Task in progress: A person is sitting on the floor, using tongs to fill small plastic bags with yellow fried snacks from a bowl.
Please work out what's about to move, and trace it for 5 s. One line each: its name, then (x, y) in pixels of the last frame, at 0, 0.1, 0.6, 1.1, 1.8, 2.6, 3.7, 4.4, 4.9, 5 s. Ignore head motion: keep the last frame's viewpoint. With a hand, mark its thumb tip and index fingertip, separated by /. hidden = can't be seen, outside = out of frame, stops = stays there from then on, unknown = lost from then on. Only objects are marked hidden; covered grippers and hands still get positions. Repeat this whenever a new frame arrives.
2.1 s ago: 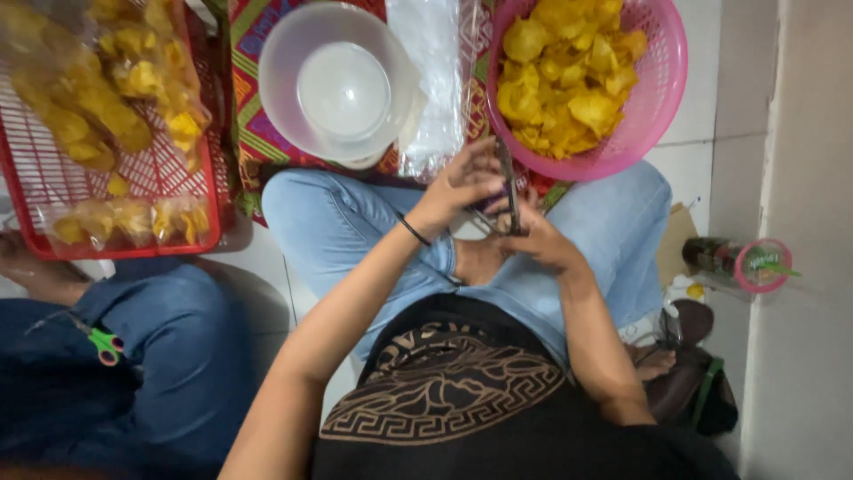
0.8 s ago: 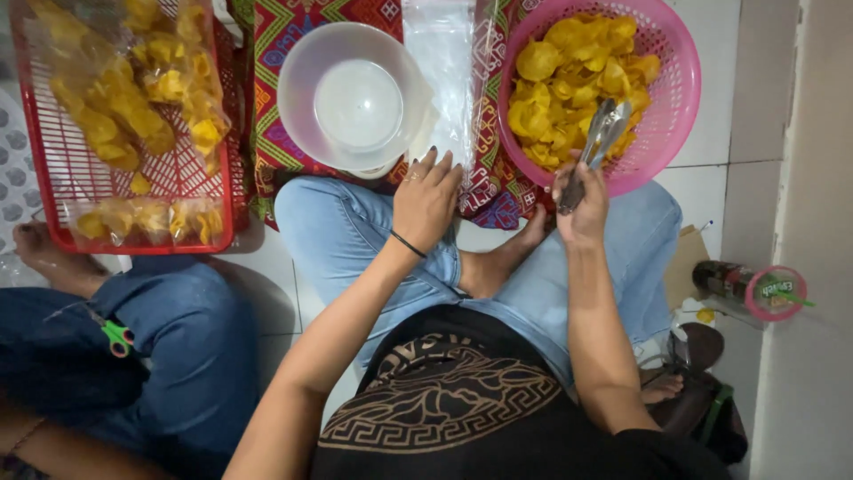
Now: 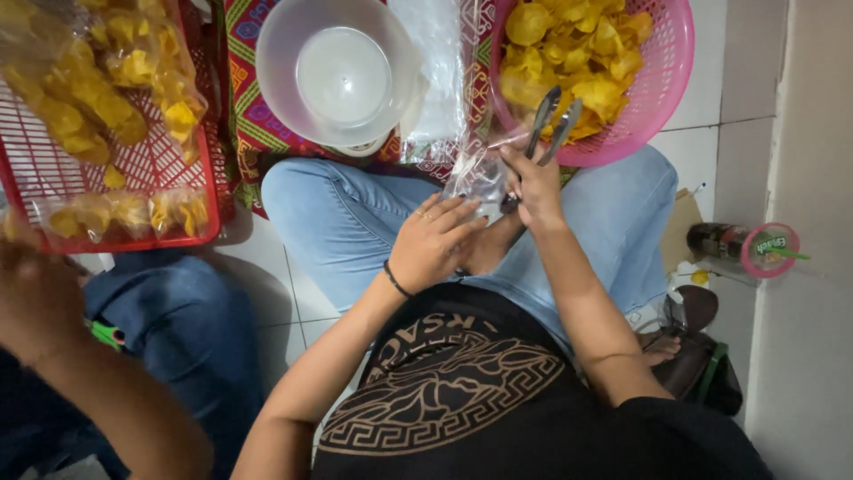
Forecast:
metal tongs: (542, 147) (549, 145) (529, 182) (544, 165) (518, 167) (525, 160) (489, 127) (493, 124) (513, 151) (502, 152)
small clear plastic bag: (480, 171) (490, 156) (470, 162) (454, 177) (454, 177) (444, 183) (454, 196) (441, 171) (430, 239) (418, 247)
left hand: (474, 238)/(485, 219) (475, 247)/(474, 204) (452, 153)/(472, 141) (434, 172)/(449, 159) (430, 181)/(443, 160) (416, 171)/(433, 158) (431, 189)/(445, 191) (439, 187)/(438, 180) (388, 171)/(403, 174) (392, 169)/(405, 177)
right hand: (507, 147)/(509, 148) (508, 151)/(511, 150) (469, 198)/(462, 172) (531, 200)/(538, 118) (519, 181)/(542, 113) (544, 163)/(539, 96) (461, 159)/(470, 162) (467, 157)/(474, 154) (511, 119)/(502, 103) (502, 113)/(488, 101)

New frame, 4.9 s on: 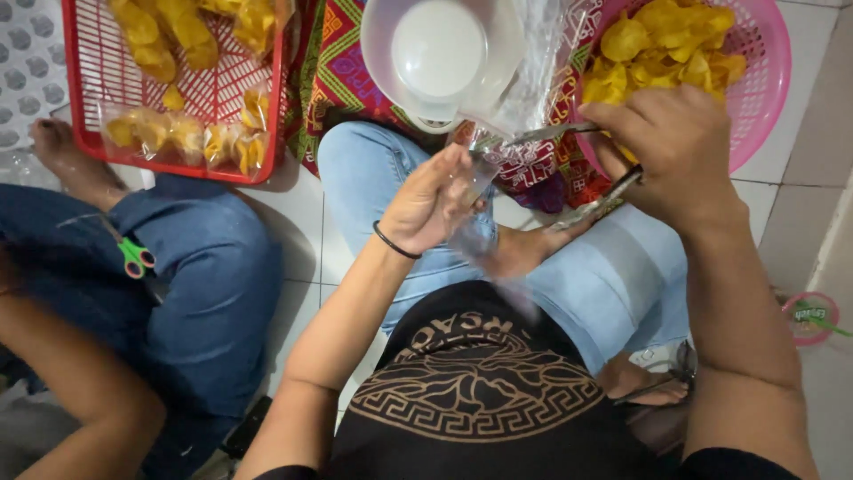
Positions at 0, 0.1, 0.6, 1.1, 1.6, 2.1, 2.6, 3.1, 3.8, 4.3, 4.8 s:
metal tongs: (586, 163) (576, 162) (527, 191) (531, 158) (493, 183) (486, 195) (516, 166) (499, 176) (500, 174) (524, 171) (486, 208)
small clear plastic bag: (477, 233) (464, 239) (448, 237) (468, 182) (421, 148) (414, 150) (427, 151) (427, 153) (438, 153) (457, 152) (439, 207)
left hand: (451, 154)/(465, 162) (455, 154)/(468, 165) (476, 169)/(503, 151) (472, 170)/(498, 155) (442, 138)/(449, 103) (460, 140)/(460, 107) (477, 154)/(475, 121) (484, 146)/(480, 123) (459, 131)/(465, 109) (471, 219)/(412, 170) (474, 220)/(476, 181)
right hand: (593, 129)/(590, 111) (587, 121)/(579, 105) (531, 155)/(519, 109) (536, 173)/(534, 164) (493, 228)/(508, 167) (498, 220)/(510, 194) (511, 188)/(563, 124) (490, 206)/(529, 135) (499, 207)/(528, 152) (523, 199)/(530, 171) (499, 235)/(508, 224)

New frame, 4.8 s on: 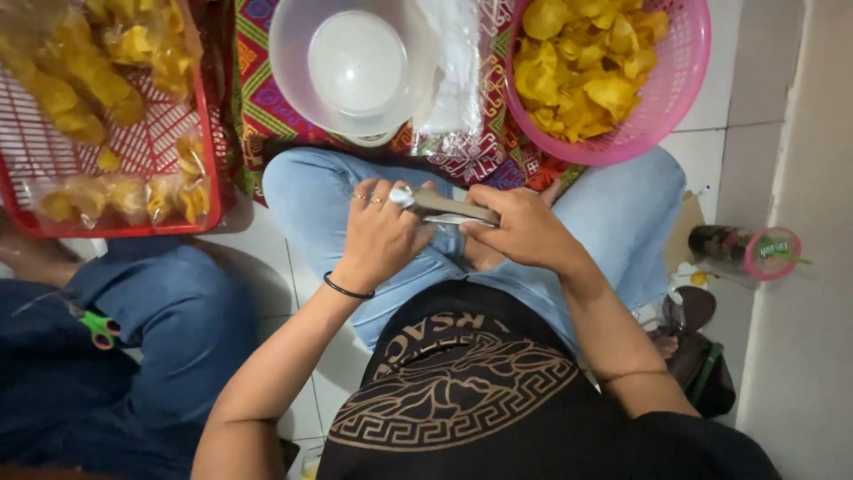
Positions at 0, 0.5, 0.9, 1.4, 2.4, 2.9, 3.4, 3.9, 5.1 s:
metal tongs: (446, 207) (566, 139) (618, 107) (579, 108) (581, 113) (604, 70) (598, 80) (645, 103) (523, 173)
small clear plastic bag: (400, 213) (378, 201) (384, 202) (390, 199) (385, 204) (384, 195) (382, 193) (383, 188) (448, 193)
round yellow chip: hidden hidden hidden hidden hidden hidden hidden (573, 70) (445, 193)
left hand: (438, 220)/(431, 182) (397, 192)/(387, 171) (408, 198)/(393, 177) (409, 200)/(393, 182) (404, 195)/(388, 180) (408, 195)/(396, 170) (402, 197)/(390, 170) (405, 186)/(391, 156) (443, 190)/(443, 151)
right hand: (464, 231)/(471, 218) (581, 175)/(577, 149) (622, 130)/(620, 134) (576, 128)/(592, 114) (581, 134)/(594, 127) (628, 93)/(637, 63) (623, 90)/(621, 69) (667, 131)/(671, 113) (551, 188)/(535, 161)

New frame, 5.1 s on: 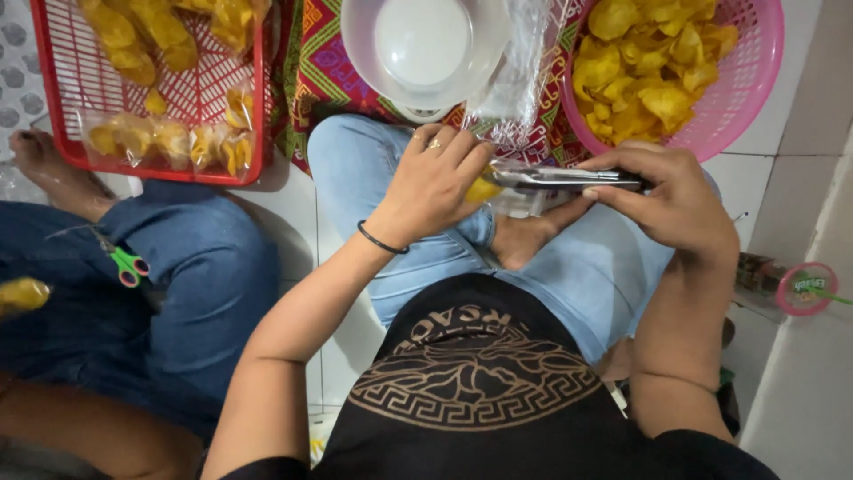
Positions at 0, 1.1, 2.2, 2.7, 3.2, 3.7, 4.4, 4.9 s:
metal tongs: (566, 179) (537, 181) (515, 185) (512, 187) (511, 191) (542, 180) (691, 111) (660, 99)
small clear plastic bag: (486, 189) (482, 163) (449, 158) (454, 152) (451, 166) (462, 156) (436, 155) (426, 157)
round yellow chip: (482, 189) (459, 145) (409, 129) (412, 121) (397, 135) (406, 131) (366, 137) (363, 137)
left hand: (481, 186)/(489, 146) (445, 191)/(420, 135) (443, 139)/(436, 104) (431, 142)/(451, 115) (424, 145)/(432, 114) (431, 143)/(451, 112) (385, 136)/(393, 106) (378, 137)/(389, 104)
right hand: (593, 197)/(580, 168) (565, 204)/(560, 176) (525, 215)/(532, 191) (518, 217)/(527, 194) (527, 228)/(542, 185) (560, 211)/(576, 168) (686, 124)/(719, 118) (653, 119)/(678, 83)

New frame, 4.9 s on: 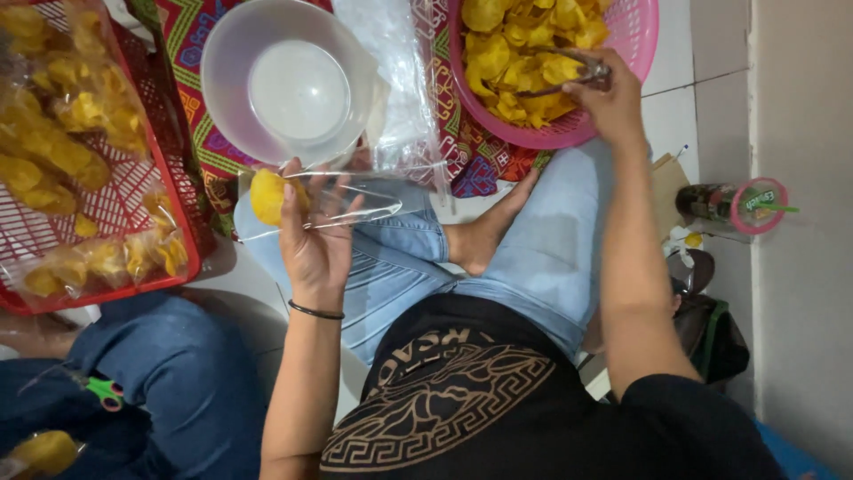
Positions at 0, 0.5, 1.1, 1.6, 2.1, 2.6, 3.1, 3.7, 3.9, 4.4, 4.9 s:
metal tongs: (565, 72) (583, 68) (581, 64) (616, 82) (515, 159) (469, 182) (465, 188) (604, 107) (620, 75) (604, 60) (629, 52)
small clear plastic bag: (344, 197) (343, 199) (346, 196) (342, 195) (365, 191) (384, 192) (377, 199) (342, 197) (325, 203) (328, 206) (333, 203)
round yellow chip: (276, 197) (274, 202) (280, 198) (278, 203) (308, 197) (334, 194) (320, 201) (267, 208) (247, 214) (253, 215) (258, 215)
small yellow chip: hidden hidden hidden (510, 90) (409, 183) (368, 201) (369, 208) (324, 207) (305, 209) (312, 212) (313, 212)
left hand: (287, 194)/(295, 160) (286, 197)/(292, 166) (291, 193)/(297, 160) (295, 197)/(298, 166) (326, 196)/(324, 156) (374, 188)/(370, 161) (360, 192)/(352, 155) (308, 195)/(296, 158) (284, 198)/(284, 167) (292, 201)/(275, 170) (295, 201)/(275, 170)
right hand: (566, 92)/(576, 52) (590, 75)/(600, 52) (592, 66)/(597, 49) (643, 83)/(660, 71) (533, 163)/(540, 138) (482, 183)/(489, 162) (473, 197)/(485, 169) (637, 123)/(651, 107) (629, 81)/(652, 72) (612, 61)/(620, 63) (639, 54)/(648, 53)

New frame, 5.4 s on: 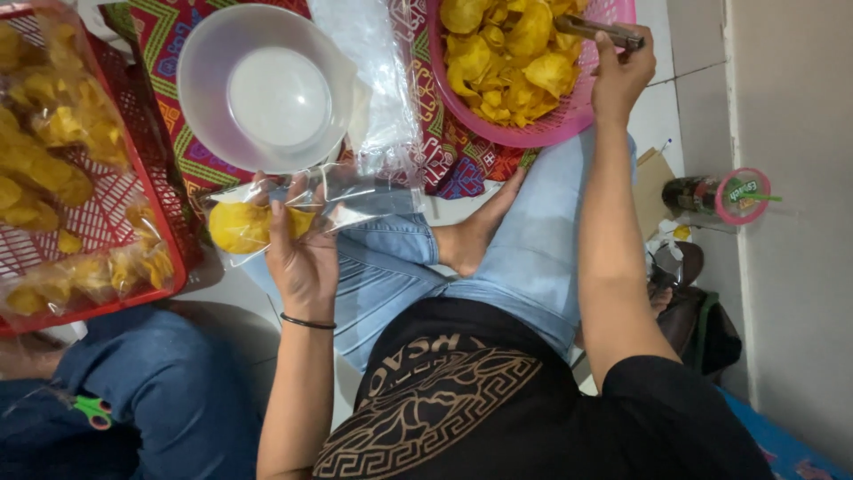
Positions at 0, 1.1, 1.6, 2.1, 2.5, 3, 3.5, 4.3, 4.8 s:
metal tongs: (600, 33) (637, 37) (612, 99) (534, 158) (503, 164) (492, 175) (467, 184) (522, 161) (596, 123)
small clear plastic bag: (317, 213) (314, 196) (325, 194) (329, 193) (344, 191) (345, 195) (358, 192) (338, 177) (327, 52)
round yellow chip: (241, 227) (241, 214) (254, 209) (257, 210) (280, 207) (281, 205) (303, 202) (267, 187) (261, 82)
small yellow chip: (300, 223) (300, 208) (313, 204) (317, 204) (337, 201) (335, 204) (344, 199) (321, 184) hidden
folded yellow chip: (533, 29) (552, 21) (494, 88) (416, 175) (385, 179) (382, 189) (357, 190) (336, 170) (316, 55)
left hand: (277, 210)/(259, 182) (279, 200)/(267, 165) (293, 196)/(278, 160) (299, 199)/(282, 159) (319, 201)/(308, 156) (327, 203)/(316, 164) (351, 204)/(334, 155) (320, 190)/(303, 146) (289, 68)/(308, 54)
right hand: (602, 34)/(614, 28) (655, 41)/(669, 38) (639, 111)/(666, 83) (543, 180)/(559, 140) (509, 185)/(526, 148) (501, 196)/(513, 160) (483, 210)/(496, 175) (541, 178)/(564, 143) (620, 146)/(660, 111)

